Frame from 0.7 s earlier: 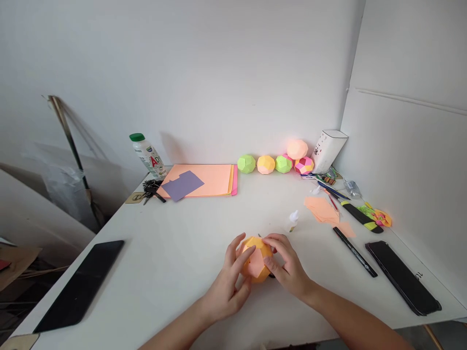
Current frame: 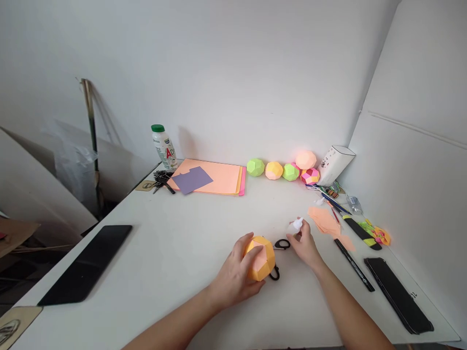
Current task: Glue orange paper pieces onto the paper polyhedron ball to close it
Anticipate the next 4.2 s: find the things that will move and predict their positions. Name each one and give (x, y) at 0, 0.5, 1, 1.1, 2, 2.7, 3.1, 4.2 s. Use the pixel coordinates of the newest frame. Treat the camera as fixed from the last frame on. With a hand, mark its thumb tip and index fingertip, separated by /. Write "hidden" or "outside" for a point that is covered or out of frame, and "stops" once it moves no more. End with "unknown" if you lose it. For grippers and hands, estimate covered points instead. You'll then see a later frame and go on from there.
orange and yellow paper polyhedron ball: (259, 259) (257, 259) (258, 261) (260, 264) (263, 272) (262, 270) stops
small glue bottle with white nozzle and yellow-green label: (295, 227) (303, 207) (282, 205) (277, 208) (272, 217) (276, 218) (275, 219) (266, 221)
left hand: (256, 277)/(261, 248) (257, 278)/(261, 250) (259, 284)/(261, 248) (261, 289)/(262, 251) (262, 301)/(268, 260) (261, 296)/(266, 257) (260, 294)/(266, 257) (260, 292)/(265, 254)
right hand: (288, 232)/(298, 218) (295, 215)/(302, 199) (276, 215)/(281, 204) (272, 214)/(274, 204) (266, 217)/(268, 214) (269, 218)/(270, 213) (265, 221)/(270, 219) (259, 218)/(261, 216)

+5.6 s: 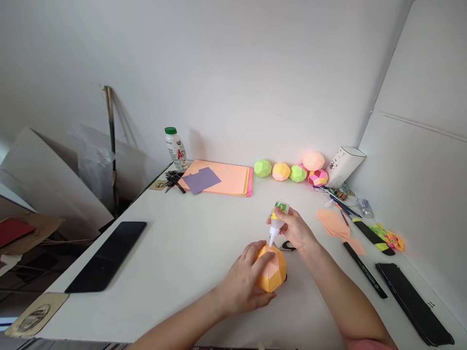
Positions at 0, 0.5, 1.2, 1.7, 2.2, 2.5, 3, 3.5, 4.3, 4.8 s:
orange and yellow paper polyhedron ball: (269, 268) (269, 269) (269, 269) (269, 270) (269, 270) (269, 271) (270, 271) (269, 267) (267, 261) (266, 257)
small glue bottle with white nozzle and yellow-green label: (277, 220) (277, 219) (279, 219) (278, 220) (276, 222) (276, 222) (275, 222) (277, 221) (286, 217) (319, 222)
left hand: (268, 294)/(276, 256) (268, 294)/(276, 256) (268, 291)/(273, 258) (268, 292)/(273, 258) (270, 294)/(275, 258) (270, 294)/(275, 258) (269, 294)/(275, 258) (269, 289)/(273, 255) (267, 279)/(270, 252) (263, 267)/(270, 258)
right hand: (273, 207)/(275, 214) (276, 203)/(273, 211) (275, 204)/(274, 211) (270, 213)/(271, 214) (267, 216)/(269, 215) (267, 215)/(268, 215) (267, 215)/(268, 215) (268, 215)/(269, 214) (278, 209)/(279, 211) (321, 218)/(325, 220)

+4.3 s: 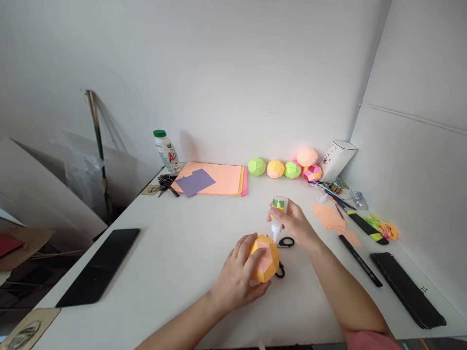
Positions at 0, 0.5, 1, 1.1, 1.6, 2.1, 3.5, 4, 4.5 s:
orange and yellow paper polyhedron ball: (263, 259) (262, 255) (257, 247) (257, 247) (256, 245) (261, 251) (257, 250) (258, 253) (260, 259)
small glue bottle with white nozzle and yellow-green label: (278, 214) (314, 217) (309, 211) (314, 213) (310, 208) stops
short red pencil: (339, 212) (339, 212) (339, 212) (339, 212) (339, 212) (339, 212) hidden (332, 214) (281, 254)
left hand: (264, 276)/(265, 250) (260, 265)/(265, 256) (255, 258)/(262, 249) (254, 258)/(261, 247) (253, 255)/(260, 243) (262, 267)/(264, 248) (263, 269)/(253, 231) (264, 269)/(254, 232) (268, 282)/(259, 237)
right hand: (271, 206)/(272, 208) (316, 213)/(320, 214) (307, 212)/(313, 205) (307, 211)/(315, 202) (302, 215)/(308, 206) (276, 260)/(270, 231) (337, 199)/(341, 197) (340, 225)/(330, 221) (294, 249)/(285, 256)

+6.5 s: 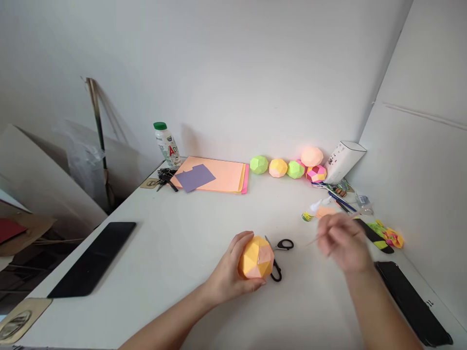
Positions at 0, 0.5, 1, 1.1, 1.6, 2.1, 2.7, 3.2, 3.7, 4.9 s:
long thin pale pink stick: (330, 233) (297, 251) (322, 267) (322, 258) (297, 250) (295, 251) (295, 251) (294, 248) (295, 247) (297, 251)
left hand: (263, 280)/(255, 236) (261, 276)/(254, 233) (263, 281)/(256, 236) (265, 283)/(257, 237) (264, 282)/(257, 236) (265, 283)/(257, 237) (266, 284)/(257, 237) (266, 286)/(257, 238) (266, 289)/(259, 239) (267, 292)/(260, 240)
right hand: (331, 220)/(328, 220) (294, 252)/(287, 259) (313, 255)/(306, 249) (315, 254)/(306, 251) (296, 249)/(287, 255) (292, 247)/(286, 253) (290, 248)/(284, 253) (291, 247)/(284, 253) (292, 245)/(285, 249) (291, 250)/(284, 257)

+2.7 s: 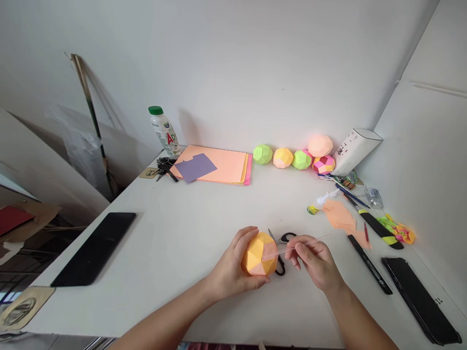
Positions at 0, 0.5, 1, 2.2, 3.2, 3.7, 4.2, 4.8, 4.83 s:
left hand: (270, 281)/(260, 231) (269, 282)/(260, 232) (269, 285)/(262, 234) (270, 288)/(263, 234) (269, 284)/(261, 233) (268, 281)/(259, 232) (267, 279)/(259, 231) (262, 266)/(255, 227) (263, 266)/(255, 227)
right hand: (296, 244)/(289, 249) (297, 243)/(289, 249) (298, 241)/(289, 245) (297, 247)/(289, 253) (304, 245)/(294, 248) (300, 250)/(291, 252) (300, 249)/(291, 252) (294, 253)/(284, 256) (294, 253)/(284, 257)

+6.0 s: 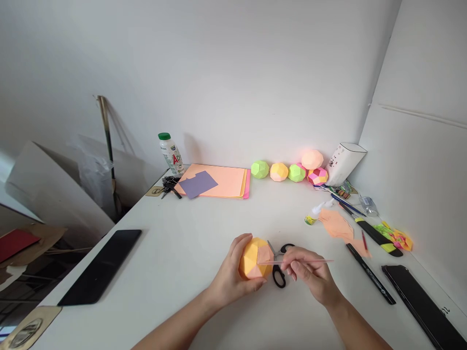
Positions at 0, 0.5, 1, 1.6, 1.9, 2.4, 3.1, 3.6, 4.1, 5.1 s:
orange and yellow paper polyhedron ball: (256, 260) (256, 260) (256, 259) (256, 258) (261, 267) (263, 269) stops
long thin pale pink stick: (296, 262) (295, 261) (295, 262) (294, 262) (285, 240) (275, 251) stops
left hand: (261, 278)/(254, 238) (261, 277)/(253, 238) (262, 277)/(253, 238) (262, 276)/(252, 238) (268, 296)/(259, 243) (269, 299)/(263, 248) (270, 293)/(264, 248) (271, 293)/(267, 251) (270, 292)/(269, 258) (271, 294)/(267, 250)
right hand: (293, 261)/(284, 268) (290, 261)/(282, 265) (290, 261)/(283, 263) (294, 262)/(286, 261) (280, 259)/(276, 237) (267, 271)/(263, 244) (265, 271)/(261, 245) (265, 271)/(262, 245) stops

